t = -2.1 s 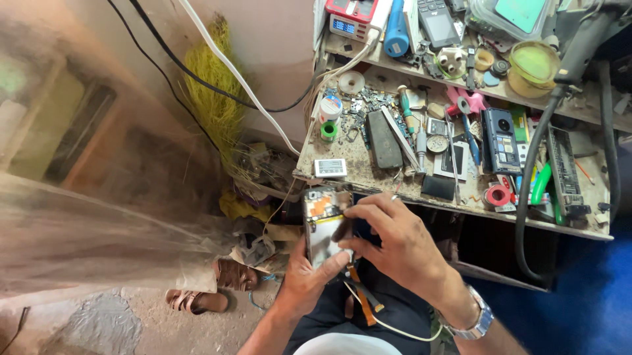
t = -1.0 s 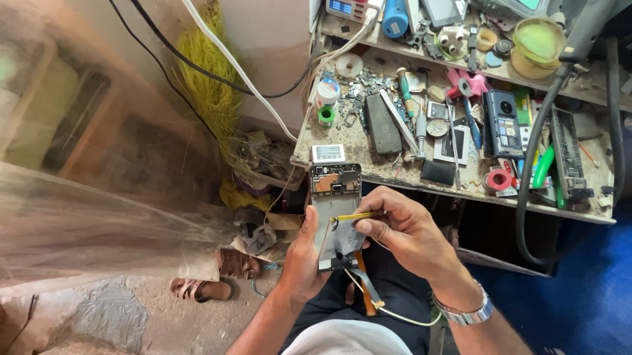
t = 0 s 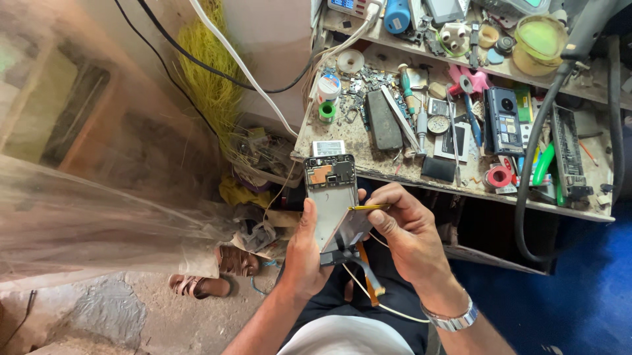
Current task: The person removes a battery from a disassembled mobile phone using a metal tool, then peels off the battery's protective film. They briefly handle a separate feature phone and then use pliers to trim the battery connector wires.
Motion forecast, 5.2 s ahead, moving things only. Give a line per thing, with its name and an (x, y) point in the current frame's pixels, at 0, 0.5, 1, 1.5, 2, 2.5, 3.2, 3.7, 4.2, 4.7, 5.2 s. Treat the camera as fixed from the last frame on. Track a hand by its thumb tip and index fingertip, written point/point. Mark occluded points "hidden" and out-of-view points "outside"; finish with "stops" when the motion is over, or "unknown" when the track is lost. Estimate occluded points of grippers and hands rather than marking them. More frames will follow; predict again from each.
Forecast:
disassembled smartphone with orange flex cable: (333, 207) (336, 216) (319, 194) (417, 113) (404, 101) stops
flat silver battery with yellow edges: (354, 225) (379, 207) (445, 196) (483, 205) (471, 209) (415, 240) (397, 266) (388, 273) stops
left hand: (305, 199)/(349, 189) (307, 208)/(356, 203) (306, 198)/(315, 174) (407, 114)/(403, 87) (397, 91)/(399, 60) (410, 240)/(409, 231) (387, 255)/(392, 252) (386, 257)/(386, 261) (393, 269)/(392, 261) (394, 278)/(397, 265) (390, 277)/(392, 264)
right hand: (375, 217)/(370, 210) (413, 203)/(410, 193) (471, 201)/(468, 187) (504, 217)/(504, 203) (489, 220)/(495, 201) (443, 246)/(444, 223) (421, 257)/(417, 251) (405, 264)/(401, 260) (408, 270)/(404, 266) (411, 275)/(408, 274) (408, 282)/(406, 264)

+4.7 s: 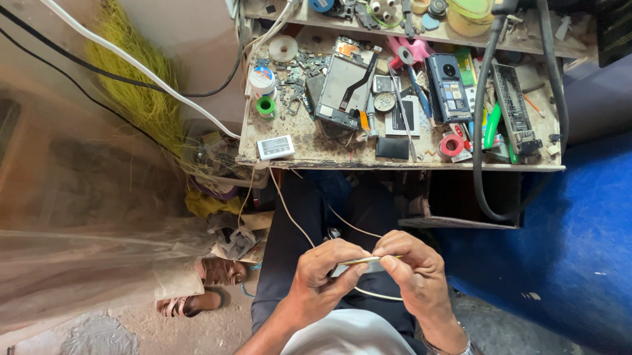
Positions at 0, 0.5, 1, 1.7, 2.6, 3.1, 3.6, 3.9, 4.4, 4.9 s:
flat silver battery with yellow edges: (360, 264) (360, 261) (367, 265) (360, 271) (345, 273) (343, 276) (345, 265) (348, 262) (355, 268) (357, 265)
left hand: (364, 268)/(364, 255) (360, 268)/(359, 255) (354, 272)/(357, 260) (345, 278)/(355, 265) (341, 261)/(343, 255) (344, 263)/(346, 261) (329, 259)/(334, 248) (332, 260)/(336, 248) (340, 262)/(346, 249) (339, 268)/(348, 254)
right hand: (383, 260)/(380, 260) (381, 268)/(376, 251) (378, 272)/(376, 259) (373, 275)/(370, 267) (372, 264)/(367, 254) (363, 266)/(359, 264) (364, 268)/(369, 223) (362, 264)/(361, 241) (367, 260)/(364, 235) (369, 256)/(372, 223)

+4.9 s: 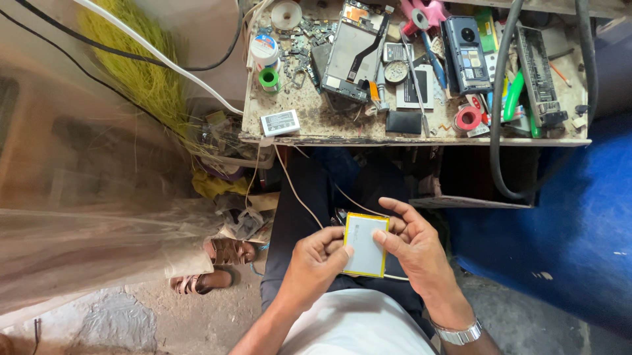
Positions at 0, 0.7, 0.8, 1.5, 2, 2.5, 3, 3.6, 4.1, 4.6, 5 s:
flat silver battery with yellow edges: (365, 245) (356, 255) (354, 260) (360, 246) (354, 246) (349, 240) (349, 244) (347, 263) stops
left hand: (347, 247)/(356, 233) (348, 246)/(353, 237) (349, 246)/(353, 238) (352, 254)/(353, 243) (340, 260)/(336, 246) (333, 256)/(335, 247) (342, 265)/(338, 254) (353, 267)/(348, 256) (342, 272)/(348, 260) (340, 273)/(347, 258) (337, 275)/(345, 262)
right hand: (378, 235)/(381, 202) (370, 251)/(365, 238) (369, 254)/(364, 245) (366, 255)/(365, 244) (370, 257)/(369, 246) (366, 260)/(368, 247) (365, 263)/(366, 250) (363, 264)/(360, 254) (362, 265)/(360, 261) (357, 267)/(357, 256) (357, 268)/(356, 258)

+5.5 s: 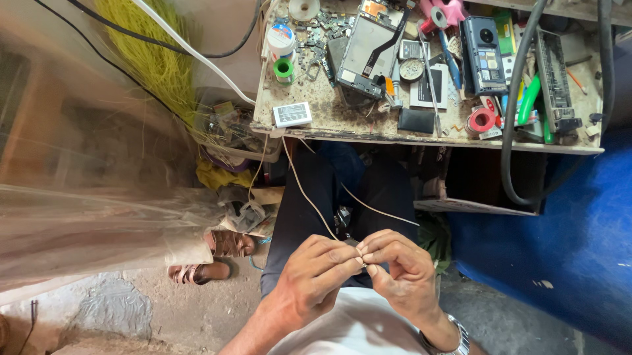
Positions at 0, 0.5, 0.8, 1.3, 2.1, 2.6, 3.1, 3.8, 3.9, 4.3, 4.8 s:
flat silver battery with yellow edges: (357, 256) (357, 255) (348, 244) (351, 247) (348, 271) (349, 269) (347, 268) (354, 245) (348, 241) (357, 249) (353, 254)
left hand: (347, 275)/(359, 259) (342, 270)/(350, 258) (338, 265)/(346, 257) (342, 266)/(346, 256) (345, 259)/(344, 251) (342, 262)/(344, 249) (342, 259)/(343, 249) (345, 267)/(348, 257) (344, 272)/(351, 262) (365, 294)/(348, 248) (323, 247)/(337, 248)
right hand: (368, 267)/(365, 263) (365, 272)/(366, 249) (364, 265)/(367, 249) (365, 264)/(368, 251) (376, 253)/(369, 245) (378, 251)/(371, 243) (377, 254)/(372, 242) (371, 260)/(381, 235) (376, 257)/(378, 227) (380, 236)/(369, 226) (377, 240)/(366, 231)

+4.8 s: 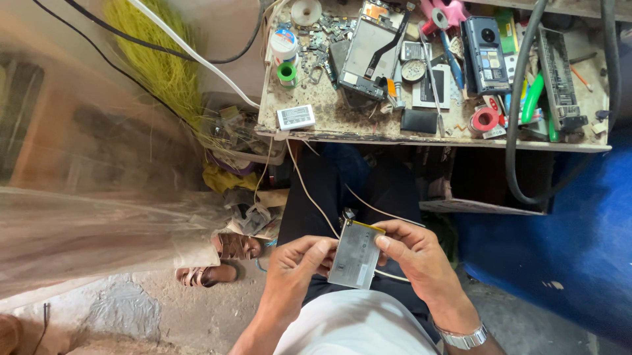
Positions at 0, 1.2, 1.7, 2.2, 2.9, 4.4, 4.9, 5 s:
flat silver battery with yellow edges: (357, 254) (354, 274) (354, 276) (335, 263) (344, 242) (307, 123) stops
dark blue feature phone: (486, 54) (486, 54) (486, 54) (486, 54) (486, 54) (486, 54) (490, 51) (504, 48)
small white-labelled phone battery: (295, 116) (295, 116) (295, 116) (295, 116) (295, 116) (545, 73) (488, 86) (503, 80)
left hand: (327, 247)/(340, 248) (341, 252)/(346, 241) (346, 262)/(349, 254) (327, 248)/(332, 241) (336, 230)/(338, 219) (300, 112)/(269, 96) (277, 150)/(252, 131) (278, 163)/(255, 146)
right hand: (380, 240)/(369, 231) (370, 265)/(361, 256) (372, 268)/(367, 254) (564, 108)/(594, 90) (513, 105)/(525, 100) (537, 69)/(550, 56) (470, 97)/(490, 75) (473, 90)/(500, 69)

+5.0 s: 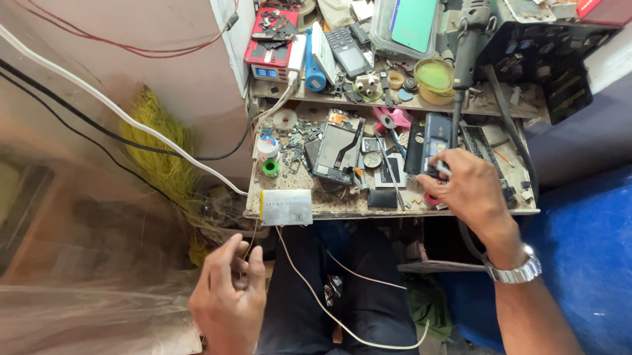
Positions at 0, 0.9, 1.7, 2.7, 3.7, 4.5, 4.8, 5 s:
dark blue feature phone: (437, 145) (325, 281) (335, 281) (343, 275) (345, 283) stops
small white-labelled phone battery: (441, 169) (386, 308) (336, 295) hidden hidden hidden hidden hidden
left hand: (259, 251)/(239, 239) (300, 274)/(343, 263) (312, 276)/(343, 269) (337, 282)/(325, 245) (335, 287)/(339, 282) stops
right hand: (419, 178)/(436, 161) (391, 314)/(376, 308) (344, 296)/(344, 280) (350, 301)/(344, 281) (358, 296)/(348, 291) stops

